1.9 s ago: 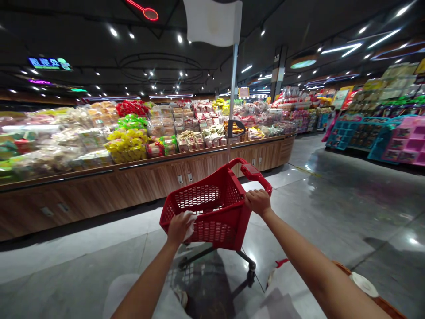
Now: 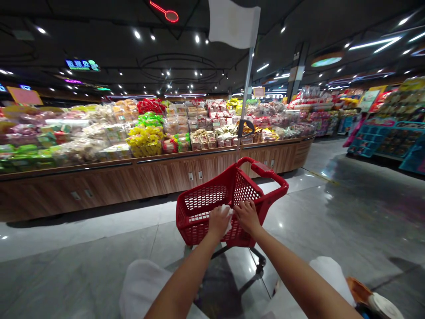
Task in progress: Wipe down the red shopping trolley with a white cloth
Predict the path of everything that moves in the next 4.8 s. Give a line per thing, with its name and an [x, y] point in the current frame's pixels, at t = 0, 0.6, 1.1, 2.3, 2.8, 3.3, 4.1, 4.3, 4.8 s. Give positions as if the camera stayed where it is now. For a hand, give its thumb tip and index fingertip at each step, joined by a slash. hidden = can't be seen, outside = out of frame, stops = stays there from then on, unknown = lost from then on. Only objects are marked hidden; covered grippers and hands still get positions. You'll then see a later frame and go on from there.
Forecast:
red shopping trolley: [226, 204] [227, 202] [234, 197] [233, 198] [229, 203] [225, 203] [223, 200] [223, 198] [221, 196]
white cloth: [227, 220] [198, 229] [217, 226] [234, 233] [217, 227] [222, 231] [228, 233] [228, 234] [232, 235]
left hand: [228, 214]/[228, 210] [197, 226]/[201, 223] [220, 228]/[221, 224] [236, 234]/[237, 229] [219, 229]/[221, 227] [223, 232]/[225, 228] [239, 228]/[239, 220] [228, 234]/[232, 222] [233, 232]/[229, 228]
right hand: [235, 210]/[234, 211] [234, 204]/[233, 202] [240, 213]/[236, 216] [241, 232]/[242, 234] [233, 219]/[234, 215] [223, 195]/[228, 198] [241, 227]/[239, 226] [237, 227]/[238, 229] [239, 223]/[240, 226]

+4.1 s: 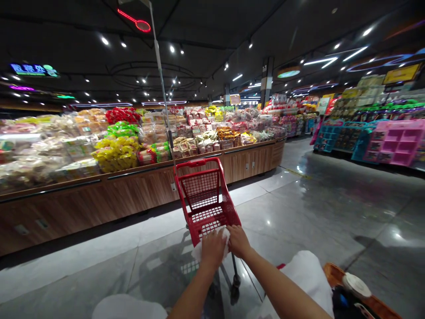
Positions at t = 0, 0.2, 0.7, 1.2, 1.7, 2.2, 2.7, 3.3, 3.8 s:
red shopping trolley: [207, 208] [206, 207] [204, 205] [202, 204] [199, 205] [206, 211] [213, 205] [213, 210] [209, 208]
white cloth: [214, 244] [213, 244] [217, 245] [218, 243] [213, 245] [203, 250] [204, 220] [184, 206] [216, 218]
left hand: [224, 236]/[224, 228] [213, 245]/[216, 231] [219, 241]/[215, 238] [217, 239]/[218, 234] [215, 239]/[214, 236] [204, 249]/[209, 244] [205, 223]/[209, 221] [185, 210]/[191, 208] [216, 225]/[224, 220]
right hand: [226, 235]/[224, 233] [222, 235]/[223, 237] [224, 231]/[225, 233] [219, 231]/[220, 233] [216, 231]/[217, 234] [230, 230]/[232, 237] [217, 232]/[216, 223] [233, 227]/[232, 229] [234, 224]/[234, 227]

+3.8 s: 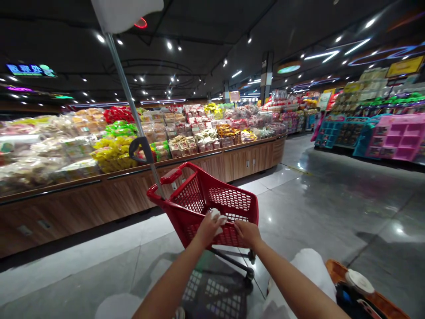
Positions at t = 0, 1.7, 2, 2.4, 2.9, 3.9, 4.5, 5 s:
red shopping trolley: [210, 207] [214, 206] [215, 205] [214, 205] [216, 201] [213, 199] [210, 200] [205, 205]
white cloth: [217, 218] [158, 205] [177, 204] [193, 202] [193, 200] [199, 198] [208, 206] [185, 211]
left hand: [217, 225]/[225, 219] [166, 218]/[180, 209] [182, 208]/[191, 205] [197, 195]/[203, 190] [199, 191]/[203, 188] [202, 186]/[204, 188] [215, 196]/[215, 193] [186, 200]/[191, 196]
right hand: [235, 224]/[236, 227] [183, 209]/[182, 201] [202, 204]/[204, 209] [224, 200]/[224, 192] [214, 206]/[219, 209] [218, 204]/[218, 206] [217, 202]/[218, 206] [229, 198]/[225, 198]

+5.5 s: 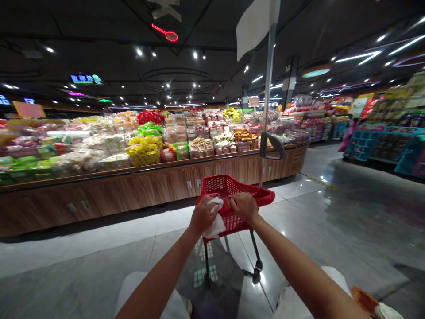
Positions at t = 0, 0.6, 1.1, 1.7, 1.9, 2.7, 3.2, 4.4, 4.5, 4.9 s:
red shopping trolley: [229, 206] [227, 204] [221, 202] [217, 214] [213, 214] [212, 213] [210, 214] [217, 217] [218, 215] [220, 215]
white cloth: [214, 222] [210, 219] [225, 217] [246, 222] [238, 219] [223, 222] [234, 222] [215, 235] [229, 233] [204, 241]
left hand: [217, 207]/[220, 205] [212, 210]/[214, 211] [225, 200]/[228, 204] [241, 206]/[244, 206] [238, 208]/[240, 207] [221, 215]/[222, 210] [238, 215]/[235, 211] [217, 225]/[214, 224] [229, 221]/[226, 219] [201, 232]/[201, 232]
right hand: [231, 200]/[229, 200] [239, 198]/[234, 195] [231, 206]/[230, 206] [249, 206]/[252, 213] [251, 202]/[253, 210] [247, 201]/[249, 208] [247, 203]/[249, 210] [237, 213]/[237, 216] [233, 217]/[233, 219] [239, 214]/[238, 212]

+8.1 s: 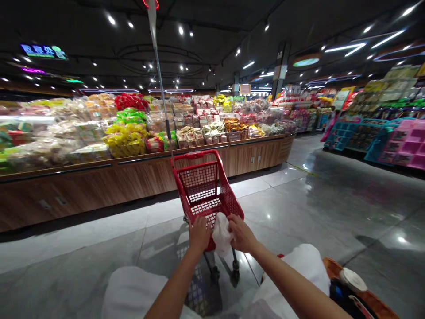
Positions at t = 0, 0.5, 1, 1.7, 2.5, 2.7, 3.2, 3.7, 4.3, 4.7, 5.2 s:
red shopping trolley: [207, 199] [201, 201] [200, 200] [200, 200] [199, 200] [197, 199] [198, 198] [199, 198] [199, 198] [201, 200] [205, 199]
white cloth: [222, 234] [229, 234] [221, 235] [228, 234] [227, 230] [227, 228] [214, 235] [226, 228] [220, 231] [234, 223] [226, 232]
left hand: [210, 223]/[211, 222] [207, 229]/[211, 225] [207, 229]/[211, 226] [205, 230]/[209, 226] [205, 228]/[208, 225] [205, 228]/[209, 226] [204, 228]/[208, 223] [204, 227]/[210, 225] [204, 228]/[209, 225] [205, 231]/[211, 228] [211, 228]/[213, 220]
right hand: [231, 241]/[225, 230] [225, 227]/[221, 216] [214, 244]/[212, 229] [231, 232]/[222, 226] [230, 225]/[225, 210] [229, 222]/[221, 212] [210, 244]/[205, 227] [222, 231]/[217, 223] [216, 235]/[211, 229] [233, 225]/[229, 220] [225, 235]/[222, 226]

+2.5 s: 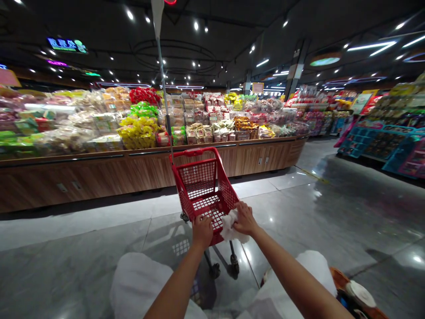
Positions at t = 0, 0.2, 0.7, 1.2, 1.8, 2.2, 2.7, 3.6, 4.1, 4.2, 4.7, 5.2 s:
red shopping trolley: [206, 195] [204, 194] [205, 192] [206, 193] [206, 193] [208, 195] [211, 195] [225, 198] [218, 203] [215, 203] [209, 200] [210, 198]
white cloth: [232, 227] [232, 225] [219, 230] [231, 225] [224, 227] [239, 221] [231, 229] [252, 236] [238, 226] [240, 226] [237, 217] [256, 220]
left hand: [210, 222]/[213, 220] [211, 222]/[214, 221] [209, 222]/[213, 218] [209, 222]/[215, 220] [210, 222]/[214, 220] [210, 226]/[216, 223] [216, 223]/[218, 216] [205, 197]/[206, 192] [207, 207]/[204, 203] [208, 208]/[204, 205] [208, 205]/[204, 202] [210, 203]/[205, 200]
right hand: [236, 222]/[231, 207] [235, 219]/[227, 208] [214, 238]/[211, 221] [227, 228]/[222, 219] [220, 231]/[215, 224] [239, 222]/[235, 218] [230, 231]/[227, 222] [249, 234]/[241, 222] [234, 221]/[232, 211] [242, 230]/[241, 216] [238, 218]/[228, 210] [263, 217]/[252, 205]

